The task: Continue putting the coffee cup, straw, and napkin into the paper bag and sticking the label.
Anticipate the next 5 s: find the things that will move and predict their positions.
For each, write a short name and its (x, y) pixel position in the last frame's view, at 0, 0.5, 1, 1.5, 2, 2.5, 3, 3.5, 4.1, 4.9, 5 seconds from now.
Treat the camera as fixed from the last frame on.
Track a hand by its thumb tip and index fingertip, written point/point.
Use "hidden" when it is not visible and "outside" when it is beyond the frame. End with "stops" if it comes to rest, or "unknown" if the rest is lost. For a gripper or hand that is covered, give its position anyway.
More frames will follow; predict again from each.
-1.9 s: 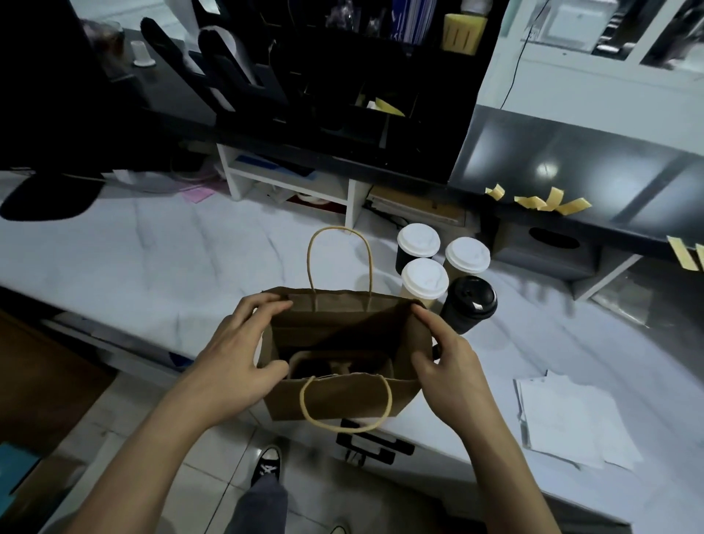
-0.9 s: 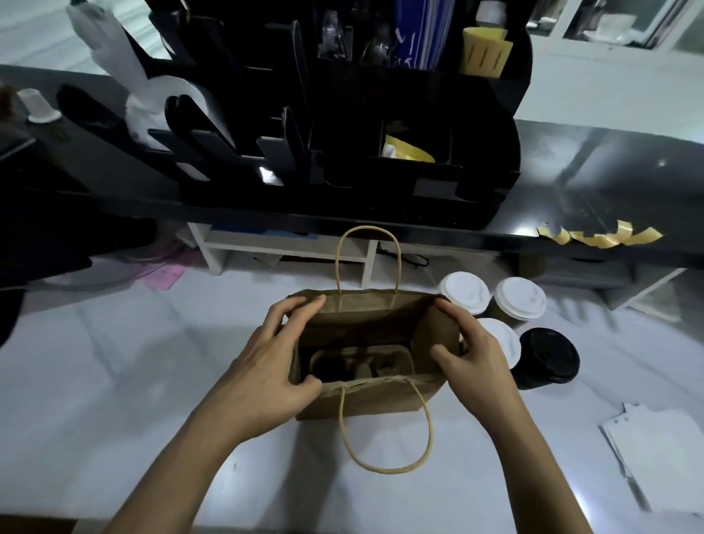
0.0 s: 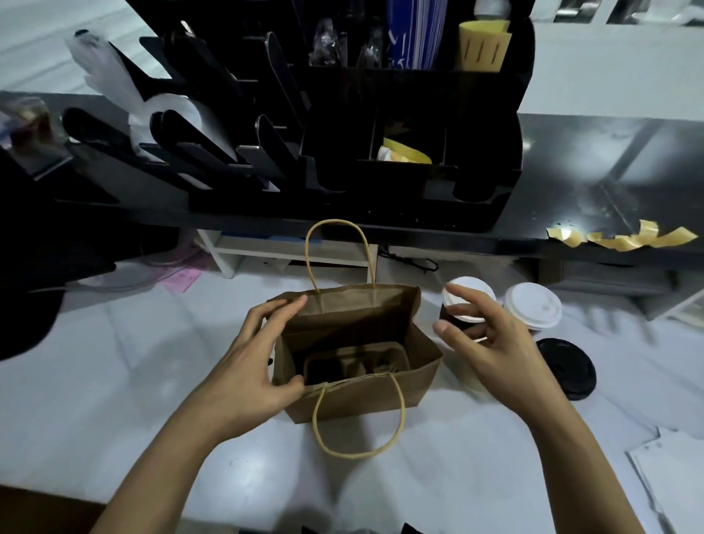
brown paper bag: (354, 355) (352, 357) (351, 358) (350, 355) (341, 372) (337, 366) (337, 365) (341, 366) (343, 356) (349, 350) (350, 349)
brown coffee cup with white lid: (471, 369) (483, 360) (470, 366) (476, 267) (341, 324) (323, 351) (314, 360) (315, 365) (318, 360) stops
left hand: (302, 378)/(306, 298) (306, 380)/(304, 302) (306, 380)/(301, 299) (306, 384)/(300, 296) (313, 389)/(295, 292) stops
right hand: (439, 324)/(446, 287) (462, 363)/(498, 319) (453, 376)/(486, 336) (459, 303)/(503, 229) (346, 356)/(342, 277) (331, 370)/(302, 317) (323, 377)/(294, 333) (322, 380)/(299, 338) (349, 322)/(337, 300) (458, 302)/(465, 278) (453, 304)/(470, 271)

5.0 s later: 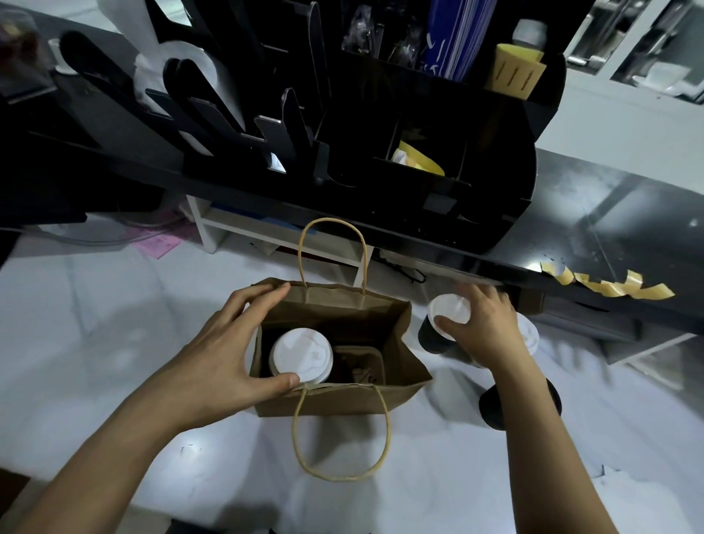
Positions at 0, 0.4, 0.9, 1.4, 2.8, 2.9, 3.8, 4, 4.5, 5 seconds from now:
brown paper bag: (339, 350) (339, 348) (341, 349) (339, 350) (336, 353) (336, 354) (338, 352) (339, 351) (338, 352) (349, 241)
black coffee cup with white lid: (443, 323) (442, 322) (448, 309) (434, 274) (362, 344) (364, 346) (360, 357) (360, 358) (364, 355) (375, 352)
left hand: (296, 388)/(290, 283) (298, 384)/(291, 283) (300, 383)/(295, 283) (300, 380)/(293, 282) (301, 387)/(297, 286) (302, 386)/(298, 286) (304, 386)/(298, 287) (302, 389)/(297, 288) (302, 375)/(298, 286) (300, 327)/(305, 263)
right hand: (439, 319)/(460, 290) (431, 326)/(455, 295) (437, 313)/(459, 270) (459, 284)/(466, 219) (359, 362)/(351, 304) (359, 362)/(352, 304) (370, 357)/(355, 320) (370, 359)/(355, 323) (355, 334)/(355, 305) (391, 311)/(385, 289)

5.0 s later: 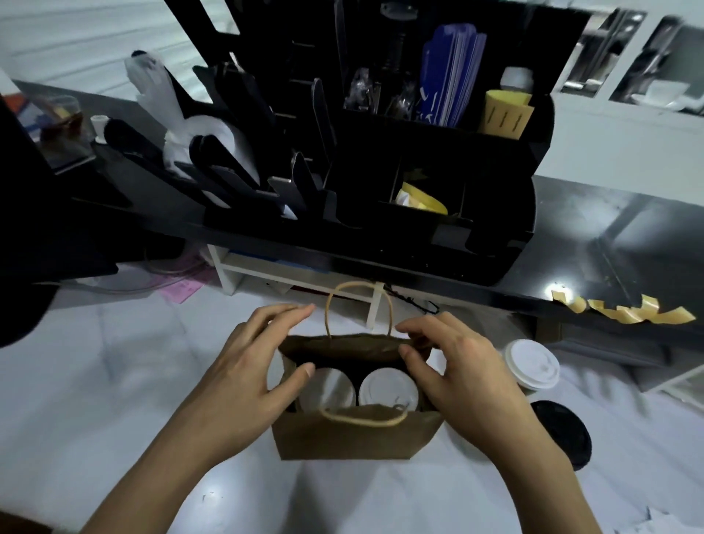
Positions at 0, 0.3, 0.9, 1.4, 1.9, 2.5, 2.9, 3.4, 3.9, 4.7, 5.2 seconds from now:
wrapped dark straw: hidden hidden hidden hidden hidden hidden hidden (407, 77) (412, 62) (439, 74) (433, 166)
left hand: (315, 368)/(317, 306) (344, 335)/(350, 265) (425, 144)/(444, 54) (431, 103)/(430, 28) (412, 133)/(404, 73) (401, 148)/(395, 95) (400, 150)/(393, 97) (396, 146)/(390, 92) (397, 144)/(392, 90) (404, 125)/(397, 53) (387, 184)/(393, 195)
right hand: (403, 348)/(395, 326) (417, 313)/(413, 263) (440, 157)/(439, 111) (436, 83)/(434, 67) (403, 91)/(400, 82) (405, 90)/(403, 87) (408, 91)/(403, 90) (418, 44)/(414, 46) (430, 15)/(423, 15) (493, 51)/(491, 33) (472, 155)/(479, 130)

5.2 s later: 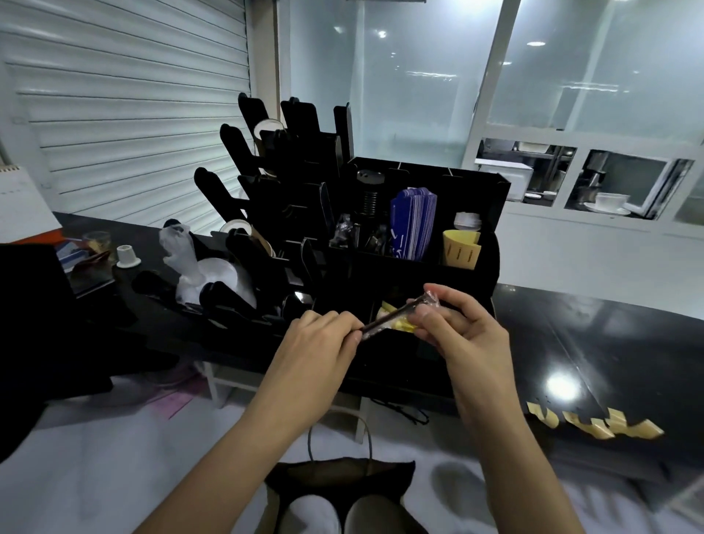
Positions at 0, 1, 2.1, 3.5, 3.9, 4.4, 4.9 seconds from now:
brown paper bag: (341, 501) (341, 501) (342, 530) outside stops
wrapped dark straw: (394, 315) (384, 432) hidden hidden hidden hidden hidden
left hand: (358, 330)/(365, 335) (304, 485)/(301, 484) outside/(288, 441) (346, 508)/(365, 463) outside/(449, 528) outside outside
right hand: (422, 309)/(427, 289) (389, 431)/(393, 432) (338, 476)/(333, 472) (446, 519)/(440, 510) outside outside outside

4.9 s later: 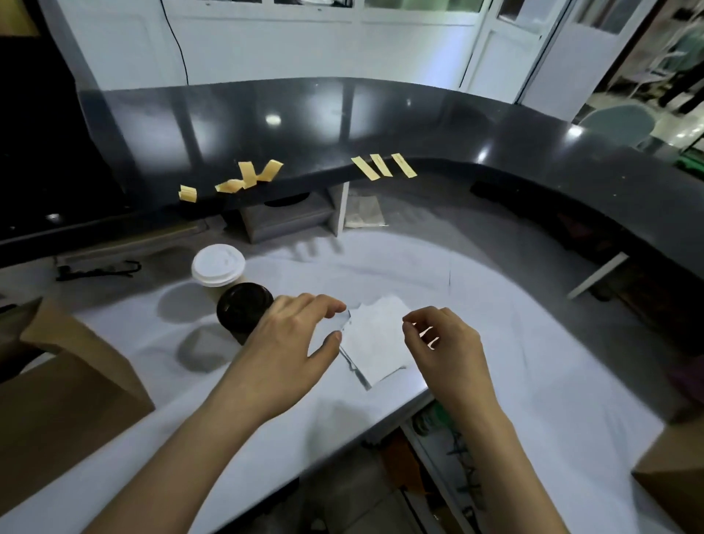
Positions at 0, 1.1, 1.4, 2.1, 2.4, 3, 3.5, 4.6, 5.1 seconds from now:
white paper napkins: (377, 336) (375, 339) (375, 338) (382, 332) (383, 333) (381, 339) (387, 335) (311, 341) (316, 347)
left hand: (339, 331)/(347, 306) (343, 328)/(345, 311) (341, 328)/(343, 311) (349, 327)/(352, 311) (350, 331)/(353, 315) (343, 337)/(346, 320) (342, 346)/(345, 314) (288, 332)/(283, 348) (294, 339)/(291, 353)
right hand: (409, 327)/(406, 326) (396, 348)/(389, 324) (397, 349)/(393, 323) (366, 380)/(369, 361) (368, 371)/(370, 368) (376, 365)/(376, 366) (397, 319)/(395, 320) (367, 377)/(368, 369) (373, 366)/(377, 369)

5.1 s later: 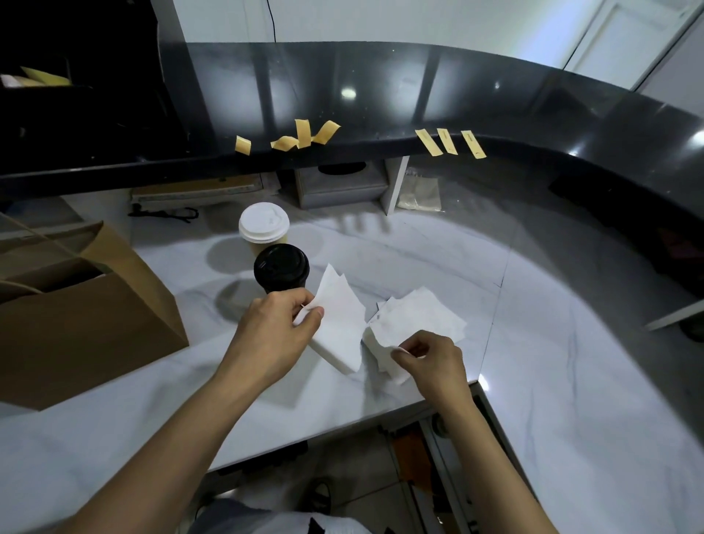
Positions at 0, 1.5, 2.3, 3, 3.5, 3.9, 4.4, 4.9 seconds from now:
brown paper bag: (79, 314) (79, 314) (79, 314) (85, 329) (85, 323) (76, 322) (78, 322) (95, 328)
white paper napkins: (337, 318) (64, 227) outside (22, 311) (2, 298) stops
left hand: (318, 306)/(312, 319) (7, 232)/(29, 220) outside outside outside outside outside outside
right hand: (396, 352)/(400, 357) (99, 280)/(131, 215) (30, 237)/(3, 218) (65, 302)/(46, 308) (47, 282)/(20, 259) (46, 239)/(59, 231) (24, 262)/(81, 275) (89, 297)/(84, 282)

